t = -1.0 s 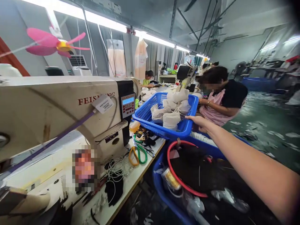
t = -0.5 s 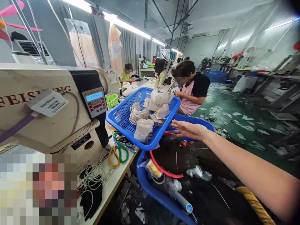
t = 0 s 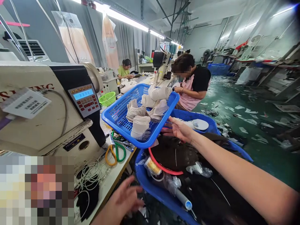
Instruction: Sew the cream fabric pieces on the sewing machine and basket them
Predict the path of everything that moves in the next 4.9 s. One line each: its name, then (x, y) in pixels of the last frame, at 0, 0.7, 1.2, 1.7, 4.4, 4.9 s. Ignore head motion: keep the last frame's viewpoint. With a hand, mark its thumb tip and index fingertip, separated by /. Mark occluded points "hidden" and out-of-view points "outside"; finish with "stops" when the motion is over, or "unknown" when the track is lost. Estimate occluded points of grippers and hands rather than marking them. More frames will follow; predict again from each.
tied bundle of dark brown fabric pieces: (171, 155) (172, 151) (173, 149) (174, 149) hidden hidden
left hand: (136, 188)/(134, 178) (136, 130)/(139, 129) stops

